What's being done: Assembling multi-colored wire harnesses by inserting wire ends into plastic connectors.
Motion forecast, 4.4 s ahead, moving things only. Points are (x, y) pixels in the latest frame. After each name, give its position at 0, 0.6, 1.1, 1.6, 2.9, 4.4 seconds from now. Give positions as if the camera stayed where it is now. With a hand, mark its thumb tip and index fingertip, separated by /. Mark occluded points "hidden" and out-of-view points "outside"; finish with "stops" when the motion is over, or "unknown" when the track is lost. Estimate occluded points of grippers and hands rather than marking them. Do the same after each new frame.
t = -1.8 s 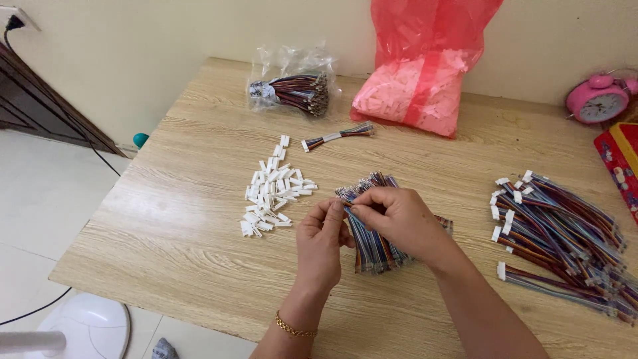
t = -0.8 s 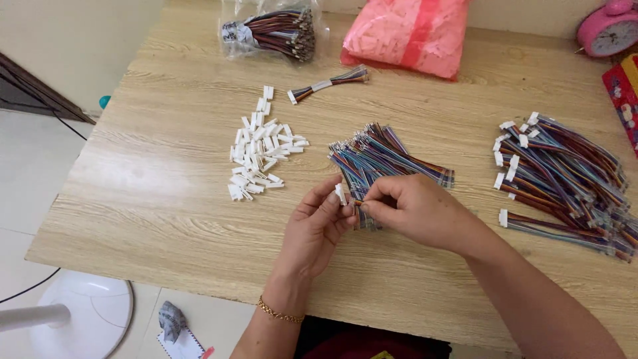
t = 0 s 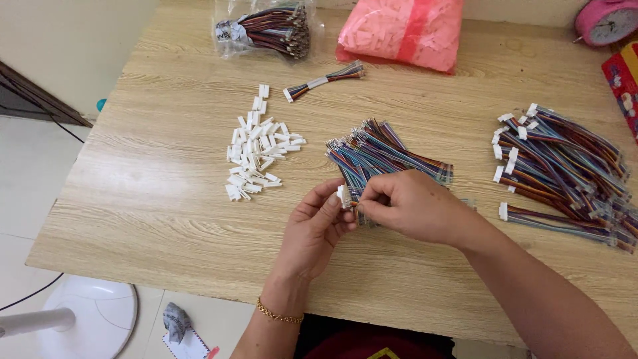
left hand: (334, 197)/(342, 182) (334, 196)/(343, 185) (336, 201)/(340, 186) (337, 201)/(343, 186) (343, 207)/(346, 190) (344, 204)/(348, 196)

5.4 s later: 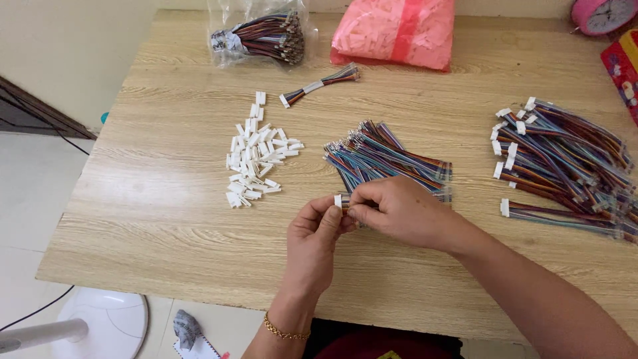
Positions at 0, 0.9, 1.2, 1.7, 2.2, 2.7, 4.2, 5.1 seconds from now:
white plastic connector: (338, 201) (298, 198) (294, 197) hidden hidden hidden hidden hidden
strip of multi-colored wires: (399, 202) (362, 199) (364, 192) (345, 195) (340, 191) (317, 191) (359, 209) (363, 217)
left hand: (336, 208)/(341, 201) (293, 204)/(297, 194) (289, 201)/(288, 188) (354, 202)/(355, 190) (353, 201)/(352, 191) (349, 196)/(357, 197) (349, 198)/(356, 195) (354, 200)/(363, 194)
right hand: (351, 215)/(358, 214) (381, 193)/(378, 196) (380, 186)/(378, 192) (360, 200)/(358, 197) (372, 194)/(368, 199) (367, 199)/(363, 204) (367, 202)/(357, 197) (367, 207)/(359, 207)

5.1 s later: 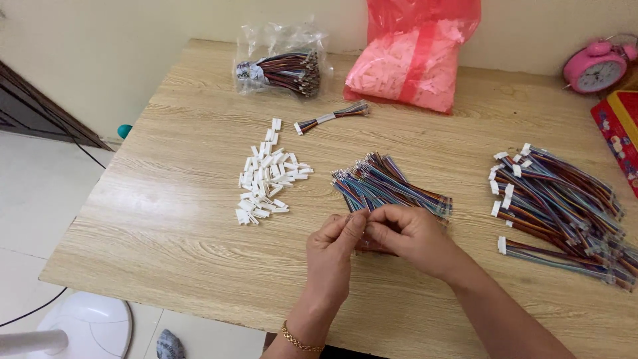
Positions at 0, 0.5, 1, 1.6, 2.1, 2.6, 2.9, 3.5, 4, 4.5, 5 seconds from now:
white plastic connector: hidden hidden hidden (341, 242) (346, 232) (348, 233) (347, 234) (347, 230) stops
strip of multi-colored wires: (367, 235) (368, 242) (370, 247) (394, 252) (382, 243) (383, 238) (385, 238) (387, 235) stops
left hand: (360, 219)/(368, 214) (354, 219)/(361, 222) (346, 221)/(353, 222) (327, 233)/(313, 216) (342, 231)/(349, 231) (341, 229)/(350, 232) (340, 229)/(350, 233) (341, 231)/(351, 234) (343, 229)/(350, 235) (344, 230)/(352, 229) (347, 232)/(356, 230)
right hand: (371, 227)/(363, 226) (372, 229)/(370, 231) (361, 227)/(358, 235) (382, 212)/(380, 219) (373, 232)/(374, 234) (368, 237)/(375, 238) (368, 238)/(375, 239) (370, 234)/(374, 233) (371, 234)/(377, 232) (372, 235)/(378, 234) (373, 235)/(376, 237)

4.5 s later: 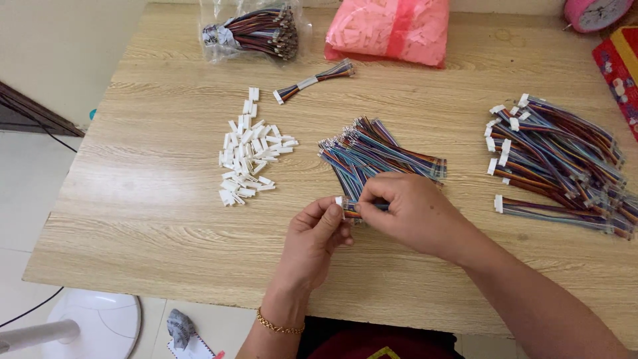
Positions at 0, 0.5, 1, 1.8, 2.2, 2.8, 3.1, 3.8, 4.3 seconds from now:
white plastic connector: (339, 203) (339, 205) (340, 206) (347, 207) (349, 207) stops
strip of multi-colored wires: (381, 208) (381, 209) (383, 209) (390, 209) (403, 210) stops
left hand: (333, 206)/(343, 205) (337, 209)/(346, 205) (339, 209)/(349, 206) (345, 211)/(353, 209) stops

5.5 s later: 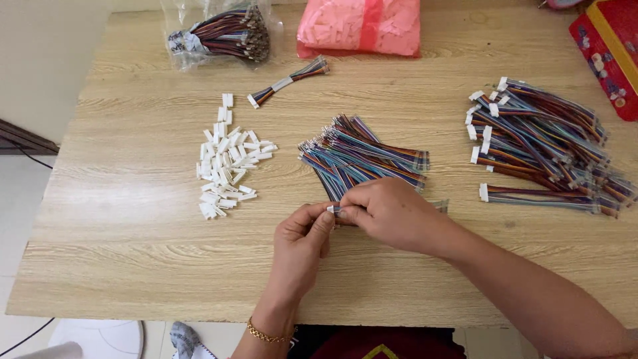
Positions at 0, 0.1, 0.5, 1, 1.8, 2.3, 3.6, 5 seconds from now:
white plastic connector: (330, 209) (328, 208) (348, 189) (501, 78) stops
strip of multi-colored wires: (385, 210) (382, 210) (399, 190) (541, 98) (550, 103) stops
strip of multi-colored wires: hidden hidden hidden hidden (380, 134) (355, 112) (300, 185) (334, 200)
left hand: (330, 214)/(337, 208) (328, 213)/(337, 208) (319, 215)/(324, 199) (314, 220)/(316, 205) (331, 226)/(332, 212) (352, 225)/(353, 207) (325, 193)/(336, 199) (321, 194)/(329, 190)
right hand: (340, 216)/(347, 213) (341, 217)/(346, 215) (362, 198)/(367, 198) (485, 120)/(502, 106) (415, 136)/(416, 133) (430, 111)/(420, 102) (356, 204)/(353, 213) (337, 204)/(335, 191)

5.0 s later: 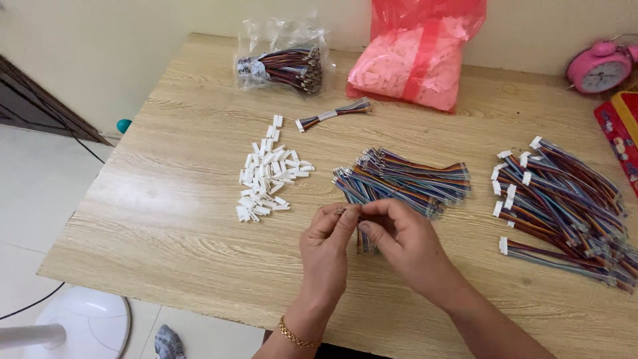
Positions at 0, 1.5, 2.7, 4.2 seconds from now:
strip of multi-colored wires: (362, 219) (366, 229) (381, 233) (367, 220)
right hand: (364, 224)/(363, 212) (371, 226)/(362, 222) (373, 221)/(368, 225) (369, 227)/(367, 230)

